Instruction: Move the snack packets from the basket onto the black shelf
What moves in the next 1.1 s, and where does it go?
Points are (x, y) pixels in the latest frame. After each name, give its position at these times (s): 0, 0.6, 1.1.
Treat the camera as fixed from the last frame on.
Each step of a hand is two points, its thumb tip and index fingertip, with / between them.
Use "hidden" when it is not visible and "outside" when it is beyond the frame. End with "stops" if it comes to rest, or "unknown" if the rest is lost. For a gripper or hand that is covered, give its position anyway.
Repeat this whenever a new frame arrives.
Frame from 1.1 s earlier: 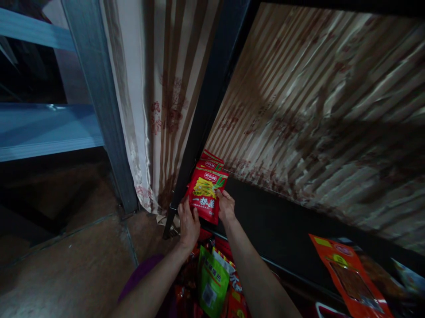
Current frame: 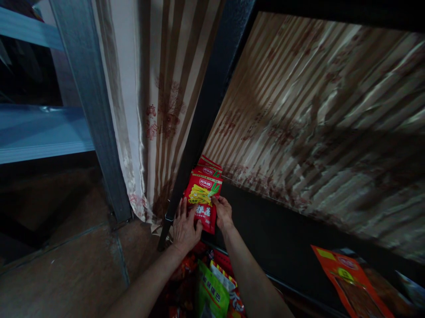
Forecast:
right hand: (212, 196)/(216, 197) (212, 195)/(219, 189) (195, 189)/(198, 181)

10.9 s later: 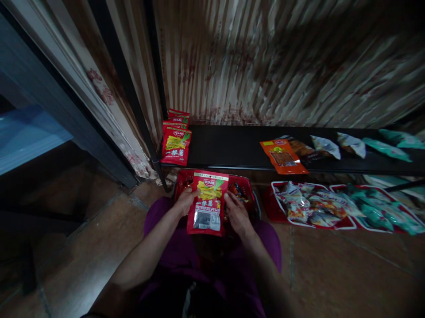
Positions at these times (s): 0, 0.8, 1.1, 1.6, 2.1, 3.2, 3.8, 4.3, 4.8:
red snack packet with yellow sticks picture: (208, 203) (209, 209) (209, 207) (205, 204) (208, 194) (199, 179) (206, 182) (213, 182) (219, 179)
left hand: (204, 189)/(204, 190) (204, 189)/(206, 192) (199, 190)/(204, 194) (195, 180)/(196, 182) (195, 189)/(197, 189) (190, 178)/(190, 181) (194, 179)/(194, 183) unknown
right hand: (225, 195)/(224, 191) (231, 183)/(229, 188) (229, 179)/(228, 184) (219, 181)/(221, 181) (223, 178)/(226, 180) (216, 198)/(219, 196) (223, 198)/(222, 194) (233, 194)/(229, 198) (238, 193)/(232, 195)

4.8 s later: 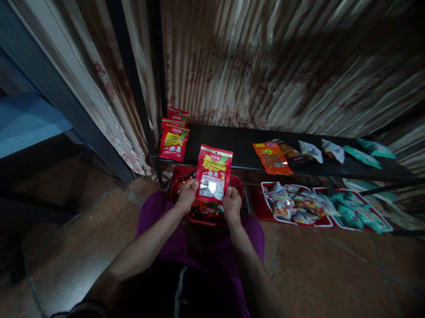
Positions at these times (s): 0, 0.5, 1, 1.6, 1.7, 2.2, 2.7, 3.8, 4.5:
red snack packet with yellow sticks picture: (213, 174) (214, 171) (220, 183) (205, 186) (204, 184) (203, 191) (213, 177) (208, 167) (188, 157)
left hand: (199, 181)/(200, 187) (202, 186)/(206, 189) (212, 193)/(217, 188) (195, 155)/(192, 161) (193, 154)/(190, 159) (205, 163)/(206, 160) (204, 177)/(202, 179) (192, 178)/(193, 181) (176, 172)/(177, 171)
right hand: (230, 188)/(225, 190) (214, 185)/(218, 175) (224, 184)/(216, 184) (218, 195)/(211, 195) (216, 201)/(212, 196) (216, 207)/(213, 201) (219, 194)/(223, 193) (214, 186)/(214, 183) (194, 173)/(196, 170)

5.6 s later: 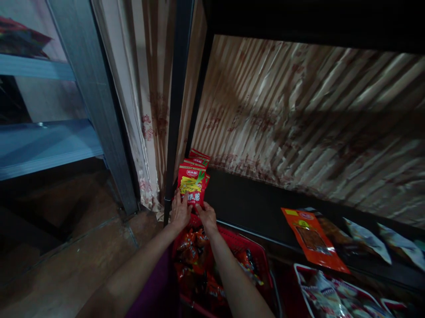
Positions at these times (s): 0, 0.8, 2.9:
left hand: (188, 206)/(187, 192) (191, 200)/(187, 190) (192, 192)/(191, 180)
right hand: (197, 204)/(196, 203) (207, 180)/(208, 182) unknown

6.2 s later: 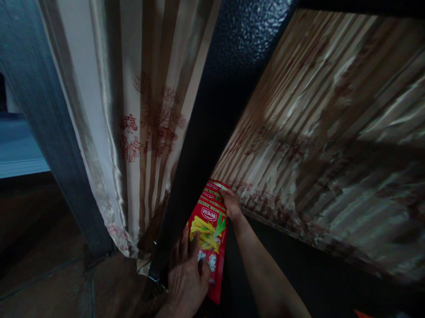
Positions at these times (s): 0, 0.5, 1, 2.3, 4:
red snack packet with yellow sticks picture: (205, 243) (206, 242) (206, 244) (201, 246) (201, 255)
left hand: (197, 260)/(197, 233) (198, 261)/(197, 233) (199, 263)/(198, 234) (193, 266)/(192, 239) (190, 260)/(188, 235)
right hand: (220, 188)/(221, 189) (215, 193)/(218, 191) (215, 188)/(218, 186) (221, 258)/(226, 246) unknown

